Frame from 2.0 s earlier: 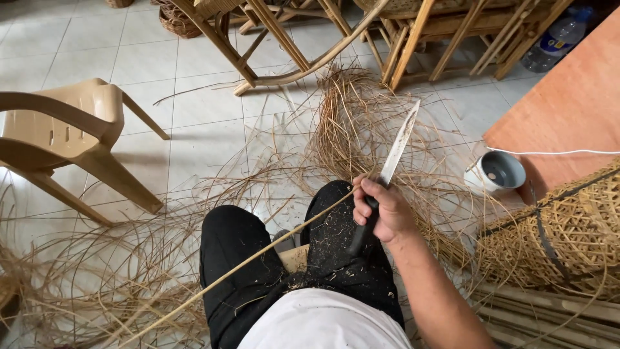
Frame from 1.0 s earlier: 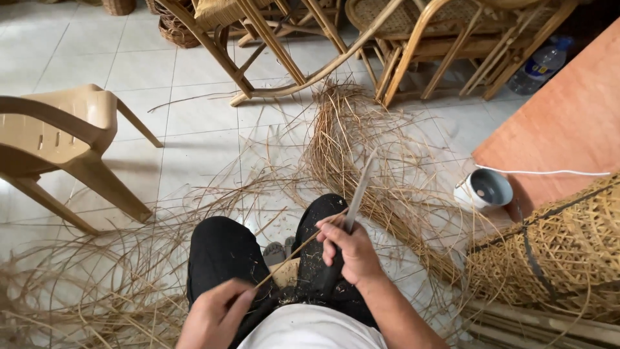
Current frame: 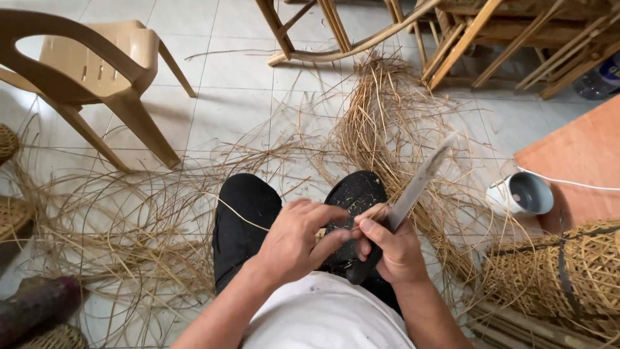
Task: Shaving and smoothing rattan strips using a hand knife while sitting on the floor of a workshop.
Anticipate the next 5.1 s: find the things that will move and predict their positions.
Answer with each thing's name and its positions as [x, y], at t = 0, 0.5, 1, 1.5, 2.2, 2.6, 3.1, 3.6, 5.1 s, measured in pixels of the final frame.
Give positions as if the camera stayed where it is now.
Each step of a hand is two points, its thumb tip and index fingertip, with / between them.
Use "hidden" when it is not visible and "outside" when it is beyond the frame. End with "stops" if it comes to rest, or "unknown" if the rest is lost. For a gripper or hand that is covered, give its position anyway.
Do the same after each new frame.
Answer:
black-handled knife: [400, 211] [460, 186] [318, 191] [451, 133] [339, 194] [374, 153] [475, 99] [400, 129] [412, 175]
long thin rattan strip: [344, 225] [342, 218] [287, 194] [256, 191] [298, 233] [310, 213] [344, 135] [295, 192] [288, 228]
left hand: [346, 239]/[340, 214] [287, 240]/[288, 236] [281, 200]/[278, 199] [77, 258]/[78, 262] [285, 246]/[268, 197] [275, 253]/[262, 200] [102, 254]/[109, 256] [4, 256]/[16, 229] unknown
right hand: [368, 221]/[362, 220] [416, 194]/[410, 185] [312, 202]/[283, 199] [431, 133]/[419, 137] [321, 205]/[311, 212] [347, 169]/[335, 175] [465, 81]/[450, 86] [381, 127]/[372, 132] [388, 174]/[379, 177]

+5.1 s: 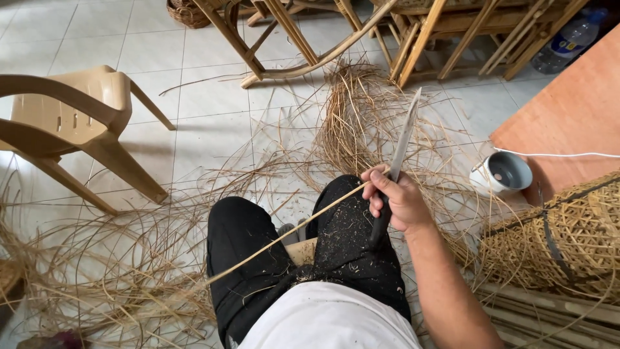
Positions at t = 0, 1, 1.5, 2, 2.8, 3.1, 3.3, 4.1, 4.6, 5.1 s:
black-handled knife: [395, 170] [332, 229] [378, 218] [371, 228] [318, 256] [368, 233] [310, 264] [356, 221] [376, 210] [373, 224]
long thin rattan strip: [283, 238] [313, 250] [316, 252] [318, 258] [322, 237] [315, 234] [322, 238] [308, 229] [305, 231] [311, 233]
right hand: [372, 171]/[365, 176] [320, 254]/[311, 256] [344, 242]/[341, 231] [351, 251]/[349, 255] [330, 267]/[307, 245] [361, 228]/[343, 197] [329, 282]/[306, 254] [360, 237]/[342, 207] [371, 215]/[356, 177] [368, 230]/[347, 189]

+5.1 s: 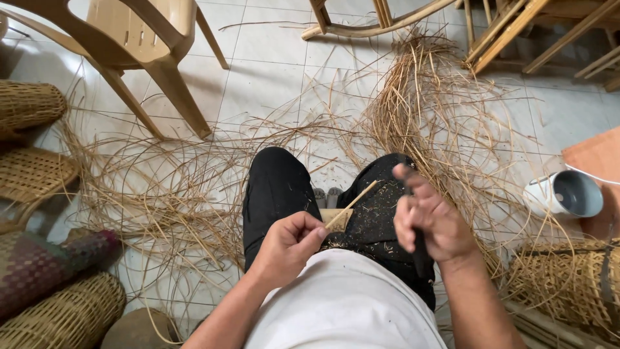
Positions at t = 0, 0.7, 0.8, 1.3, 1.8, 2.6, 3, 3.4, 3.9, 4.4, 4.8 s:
black-handled knife: [415, 213] [356, 235] [402, 223] [419, 188] [396, 219] [397, 235] [435, 191] [396, 216] [433, 195] [383, 229] [351, 228]
long thin rattan strip: [345, 209] [357, 217] [351, 219] [350, 205] [359, 199] [362, 206] [357, 200] [361, 203] [344, 195] [367, 198] [368, 202]
left hand: [324, 233]/[325, 238] [332, 238]/[332, 243] [329, 236]/[328, 243] [323, 233]/[322, 236] [328, 228]/[332, 231] [331, 234]/[331, 241] [323, 235]/[323, 240] [329, 230]/[326, 231] [315, 230]/[317, 232] [335, 227]/[339, 227] [337, 224]/[336, 224]
right hand: [409, 218]/[394, 172] [372, 248]/[352, 212] [394, 226]/[379, 187] [414, 204]/[399, 164] [388, 220]/[373, 184] [391, 232]/[369, 193] [432, 201]/[416, 159] [389, 219]/[370, 184] [430, 205]/[412, 163] [379, 224]/[364, 191] [368, 236]/[352, 204]

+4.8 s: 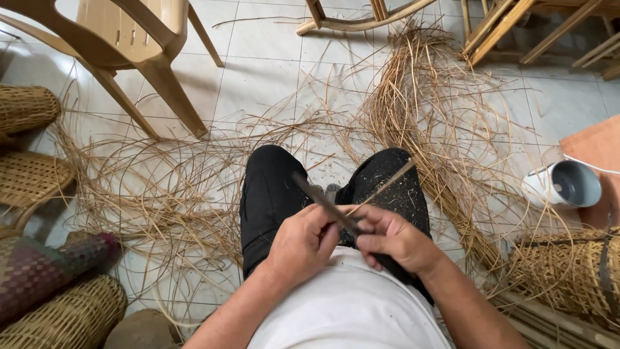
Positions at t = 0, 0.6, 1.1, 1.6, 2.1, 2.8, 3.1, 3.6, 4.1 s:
black-handled knife: [351, 227] [366, 215] [351, 218] [348, 221] [351, 217] [357, 218] [356, 217] [473, 190] [377, 218]
long thin rattan strip: [368, 200] [371, 196] [366, 196] [369, 197] [370, 203] [368, 201] [369, 198] [363, 189] [384, 194]
left hand: [336, 223]/[336, 223] [339, 234]/[345, 220] [354, 223]/[355, 231] [355, 226]/[358, 229] [350, 225]/[350, 226] [340, 229]/[350, 226] [337, 232]/[347, 229] [332, 224]/[340, 218] [356, 222]/[362, 221]
right hand: [368, 234]/[351, 203] [371, 229]/[357, 198] [359, 237]/[354, 197] [357, 241]/[348, 201] [359, 236]/[352, 198] [364, 235]/[362, 213] [364, 239]/[359, 210] [470, 193]/[464, 157] [382, 235]/[369, 193]

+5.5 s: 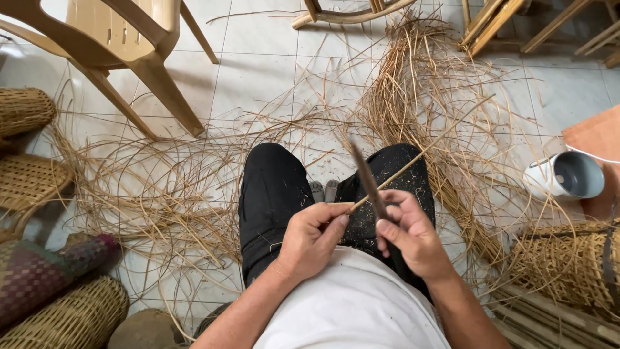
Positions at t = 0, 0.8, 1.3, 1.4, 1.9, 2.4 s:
black-handled knife: [378, 207] [366, 229] [384, 225] [386, 229] [380, 233] [417, 225]
long thin rattan strip: [373, 193] [380, 210] [385, 202] [387, 215] [388, 213] [383, 210]
left hand: [346, 219]/[355, 212] [348, 234]/[356, 235] [352, 230]/[354, 236] [353, 236]/[355, 244] [356, 237]/[359, 242] [347, 236]/[349, 234]
right hand: [380, 223]/[377, 195] [378, 246]/[361, 210] [398, 245]/[381, 202] [397, 242]/[378, 208] [390, 243]/[374, 205] [407, 225]/[394, 193]

